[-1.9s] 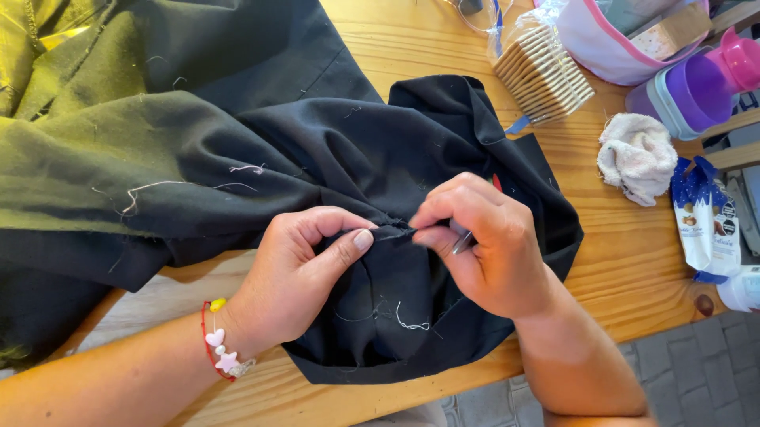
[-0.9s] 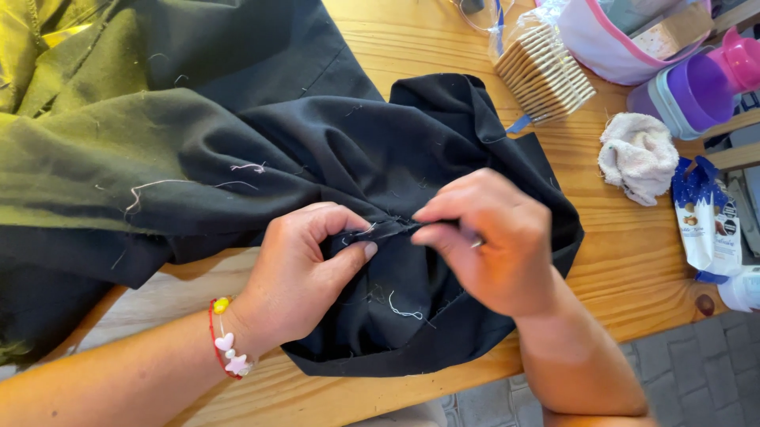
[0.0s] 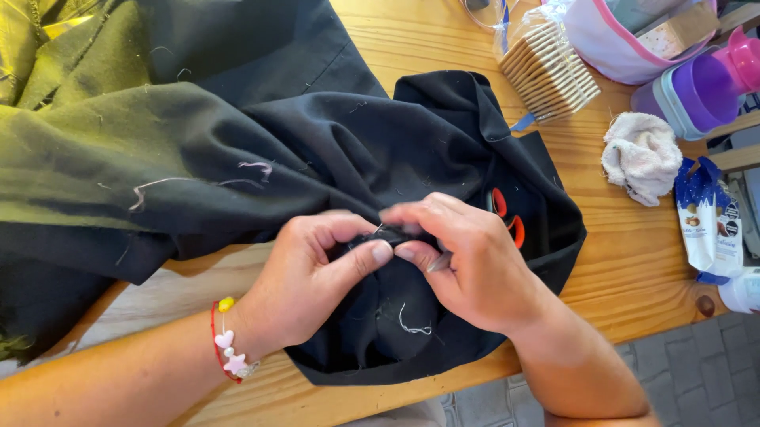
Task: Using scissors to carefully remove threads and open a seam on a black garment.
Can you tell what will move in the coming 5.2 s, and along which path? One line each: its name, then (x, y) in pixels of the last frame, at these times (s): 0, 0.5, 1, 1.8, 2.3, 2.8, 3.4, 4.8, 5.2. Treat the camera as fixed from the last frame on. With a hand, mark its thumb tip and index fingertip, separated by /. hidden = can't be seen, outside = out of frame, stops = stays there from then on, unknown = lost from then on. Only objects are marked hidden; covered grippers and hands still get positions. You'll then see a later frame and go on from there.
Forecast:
black garment: (347, 199) (348, 201) (348, 201) (348, 202) (347, 196) (347, 196) (353, 175) (348, 178) (345, 181)
red and black scissors: (475, 235) (473, 246) (474, 235) (485, 232) (477, 234) (480, 226) (504, 197) (486, 205) (477, 216)
left hand: (388, 248)/(396, 250) (386, 261)/(381, 267) (379, 253)/(388, 248) (381, 243)/(388, 259) (377, 257)/(384, 249) (370, 237)/(375, 257) (382, 242)/(384, 236) (371, 235)/(374, 239) (377, 234)/(384, 241)
right hand: (400, 241)/(389, 221) (389, 278)/(400, 263) (410, 245)/(411, 251) (400, 244)/(400, 244) (414, 233)/(409, 235) (425, 225)/(416, 236) (473, 167)/(461, 180) (416, 215)/(425, 219) (405, 218)/(408, 219)

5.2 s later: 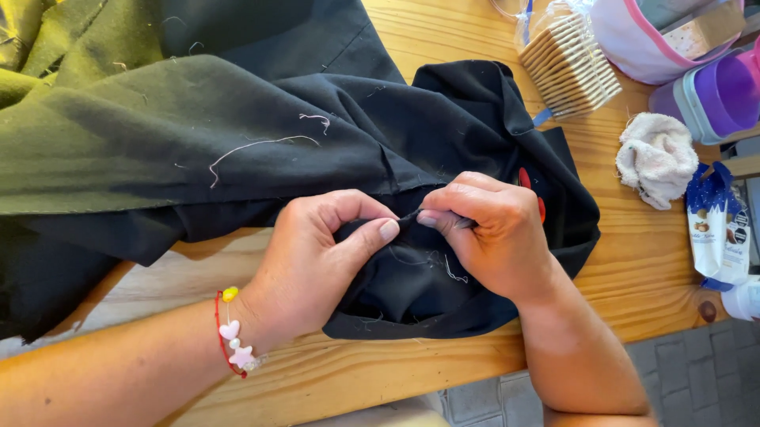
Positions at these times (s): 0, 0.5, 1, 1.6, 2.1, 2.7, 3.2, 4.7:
red and black scissors: (496, 211) (485, 215) (498, 216) (496, 245) (497, 248) (490, 252) (479, 236) (502, 246)
left hand: (393, 224)/(399, 231) (396, 238)/(406, 235) (390, 224)/(397, 222) (400, 242)/(402, 242) (401, 242)/(402, 242) (398, 248)/(394, 261) (390, 235)/(387, 249) (400, 244)/(399, 249)
right hand: (421, 209)/(424, 211) (423, 218)/(403, 226) (428, 211)/(408, 191) (414, 241)/(431, 243) (412, 245)/(432, 246) (406, 246)/(419, 253) (418, 236)/(417, 202) (413, 235)/(433, 241)

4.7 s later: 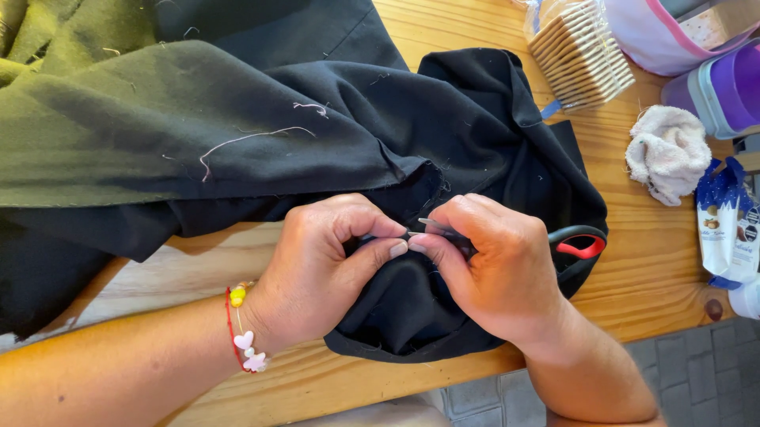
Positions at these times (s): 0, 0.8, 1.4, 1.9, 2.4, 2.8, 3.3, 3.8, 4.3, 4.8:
left hand: (402, 240)/(402, 245) (400, 239)/(406, 241) (401, 242)/(408, 246) (403, 240)/(405, 240) (401, 239)/(405, 239) (395, 233)/(403, 240) (393, 230)/(407, 227) (397, 233)/(407, 236) (398, 236)/(405, 225) (396, 234)/(411, 229)

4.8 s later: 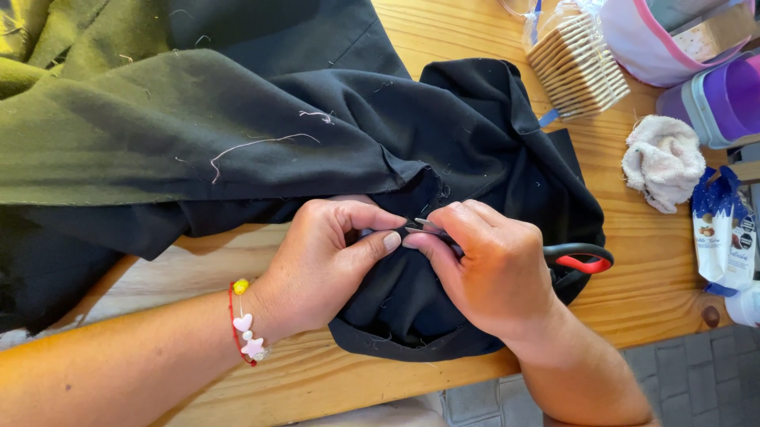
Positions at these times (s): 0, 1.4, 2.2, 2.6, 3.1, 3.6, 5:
red and black scissors: (511, 247) (508, 237) (534, 202) stops
left hand: (398, 236)/(413, 232) (395, 236)/(411, 240) (396, 237)/(402, 248) (396, 241)/(407, 239) (401, 239)/(407, 244) (399, 230)/(411, 226) (401, 244)/(401, 256)
right hand: (410, 232)/(436, 232) (403, 239)/(430, 238) (411, 231)/(403, 218) (449, 215)/(441, 222) (432, 223)/(419, 235) (436, 228)/(426, 237) (441, 209)/(458, 230)

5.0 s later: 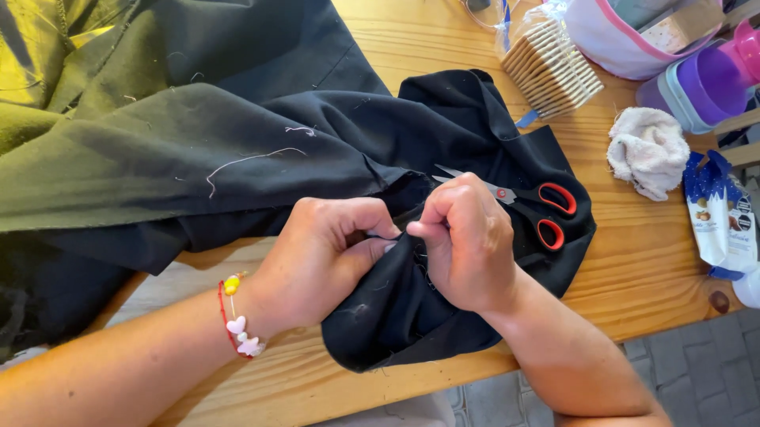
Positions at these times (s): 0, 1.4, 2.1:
right hand: (419, 208)/(437, 226) (415, 240)/(415, 246) (396, 261)/(414, 254)

